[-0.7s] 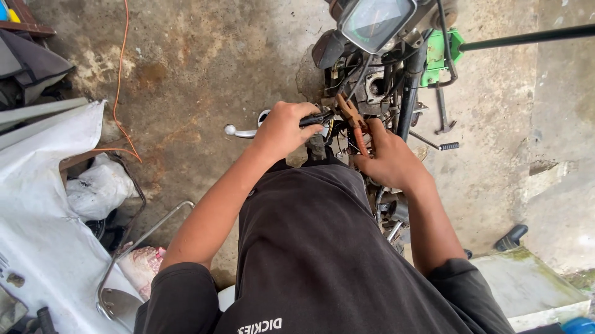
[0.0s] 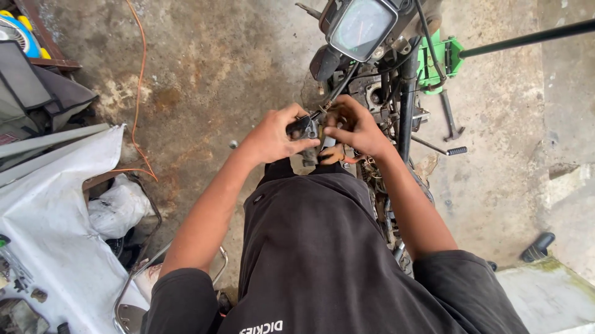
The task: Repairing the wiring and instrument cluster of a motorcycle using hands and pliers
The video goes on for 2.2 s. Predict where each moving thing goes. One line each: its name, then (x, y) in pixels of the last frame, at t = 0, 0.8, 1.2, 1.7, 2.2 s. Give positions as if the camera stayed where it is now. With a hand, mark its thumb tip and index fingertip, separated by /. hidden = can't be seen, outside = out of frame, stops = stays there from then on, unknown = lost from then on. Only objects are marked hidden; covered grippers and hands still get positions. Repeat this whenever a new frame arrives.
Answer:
rusty orange-handled pliers: (336, 153) (335, 126) (334, 126) (342, 127) (342, 121)
silver clutch lever with black bracket: (301, 128) (303, 101) (303, 96) (303, 100) (298, 109)
left hand: (312, 142)/(308, 122) (297, 86)/(304, 96) (299, 82)/(305, 84) (298, 78)/(305, 78) (316, 129)/(315, 100)
right hand: (322, 132)/(325, 114) (315, 97)/(316, 108) (311, 102)/(312, 104) (315, 101)/(316, 105) (330, 104)/(325, 105)

